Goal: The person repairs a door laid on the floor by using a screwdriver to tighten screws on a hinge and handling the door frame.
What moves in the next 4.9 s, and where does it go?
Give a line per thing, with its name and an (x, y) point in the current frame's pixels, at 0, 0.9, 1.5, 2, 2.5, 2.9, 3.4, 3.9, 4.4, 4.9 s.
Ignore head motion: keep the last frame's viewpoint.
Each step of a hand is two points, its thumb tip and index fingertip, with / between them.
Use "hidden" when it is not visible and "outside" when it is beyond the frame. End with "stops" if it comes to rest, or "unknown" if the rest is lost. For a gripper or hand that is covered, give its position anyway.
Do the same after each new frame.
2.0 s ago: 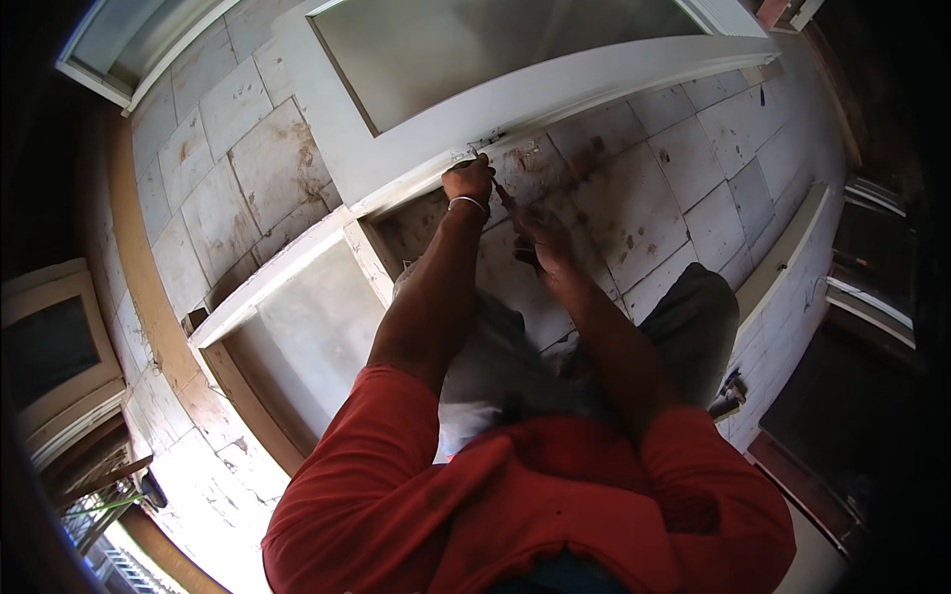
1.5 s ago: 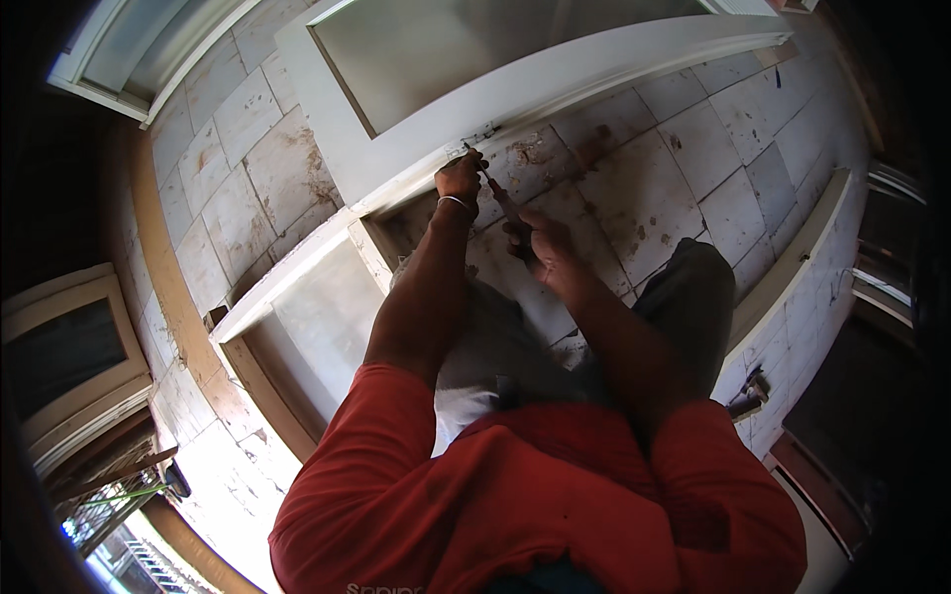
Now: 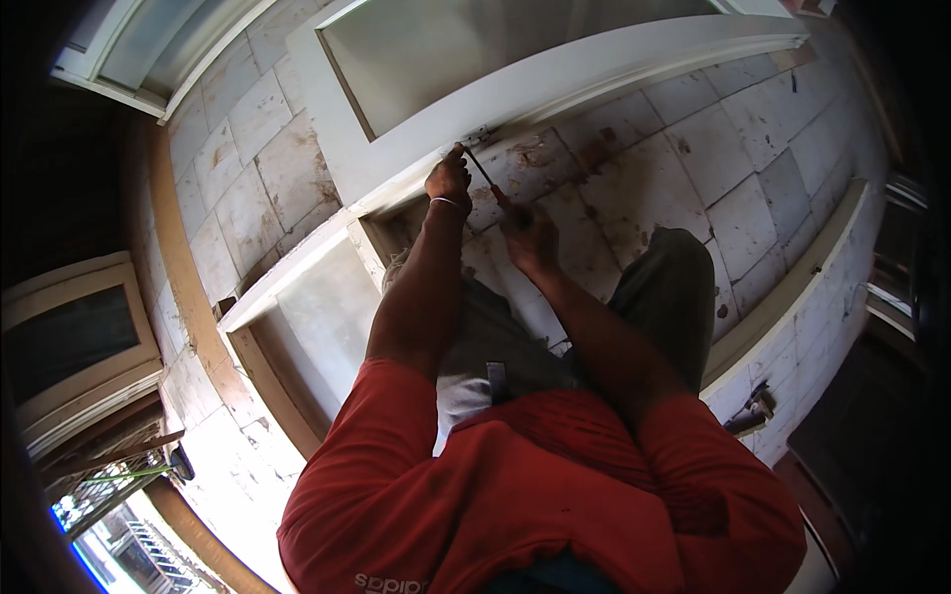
red-handled screwdriver: (496, 192) (521, 188) (512, 185) (516, 188) (516, 186) (512, 185) (480, 203) (478, 201) (473, 204) (464, 206)
left hand: (454, 145)/(462, 153) (461, 143)/(466, 148) (452, 143)/(461, 147) (452, 146)/(463, 149) (455, 144)/(468, 149) (462, 166)/(471, 166) (452, 162)/(467, 162) stops
right hand: (504, 218)/(516, 212) (524, 213)/(534, 213) (519, 210)/(528, 211) (519, 214)/(528, 212) (522, 212)/(530, 210) (518, 211)/(526, 209) (489, 215)/(494, 211) (488, 210)/(490, 211) (482, 210)/(472, 214) (469, 216)/(470, 212)

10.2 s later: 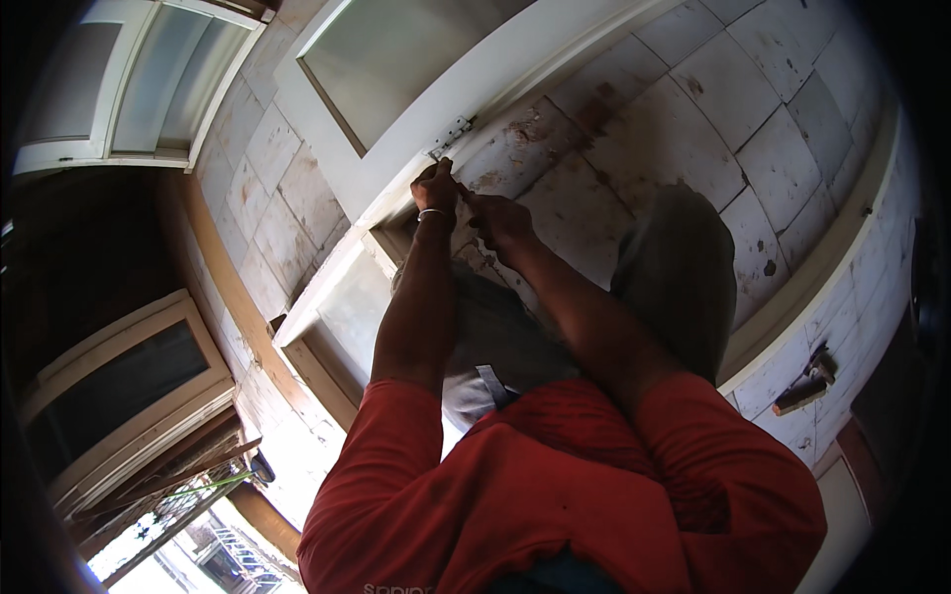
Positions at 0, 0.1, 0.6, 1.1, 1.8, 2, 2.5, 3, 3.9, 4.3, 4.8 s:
red-handled screwdriver: (462, 192) (461, 192) (459, 198) (459, 197) (449, 201) (453, 198) (450, 199) (455, 202) (454, 209) (462, 205) (460, 202)
left hand: (448, 160)/(447, 165) (447, 160)/(447, 165) (450, 162)/(455, 169) (451, 158)/(455, 166) (434, 173)/(444, 176) (435, 172)/(445, 175) (432, 170)/(442, 172) (437, 173)/(446, 171) (440, 190)/(439, 183) (444, 184)/(444, 181) (442, 176)/(446, 179)
right hand: (470, 196)/(473, 203) (467, 198)/(469, 206) (464, 201)/(466, 206) (468, 203)/(471, 208) (466, 210)/(461, 213) (465, 206)/(463, 208) (463, 207)/(466, 206) (462, 212)/(464, 210) (460, 216)/(464, 216) (470, 214)/(473, 211) (469, 211)/(470, 211)

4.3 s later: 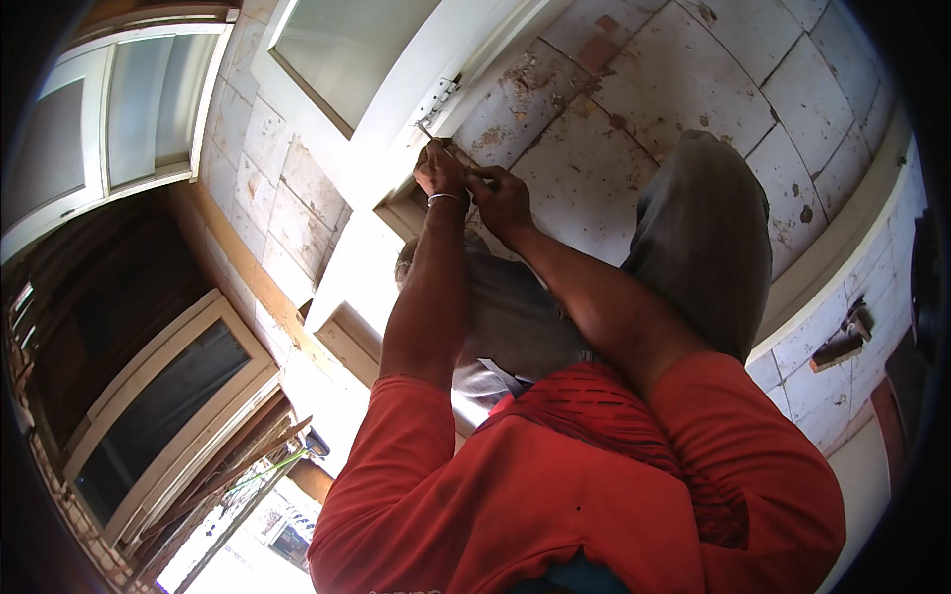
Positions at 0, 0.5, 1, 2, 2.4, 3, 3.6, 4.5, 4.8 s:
red-handled screwdriver: (464, 169) (460, 166) (460, 164) (457, 160) (455, 158) (455, 158) (461, 157) (465, 156) (478, 155)
left hand: (441, 149)/(441, 145) (437, 141)/(444, 143) (437, 142)/(449, 142) (436, 135)/(449, 131) (433, 138)/(447, 133) (437, 138)/(451, 134) (440, 132)/(452, 131) (437, 125)/(453, 125) (443, 120)/(452, 122)
right hand: (471, 179)/(476, 175) (470, 176)/(472, 175) (472, 175)/(474, 173) (468, 171)/(463, 172) (462, 170)/(461, 175) (464, 173)/(470, 155) (474, 168)/(467, 167) (474, 165)/(478, 162) (491, 158)/(484, 166)

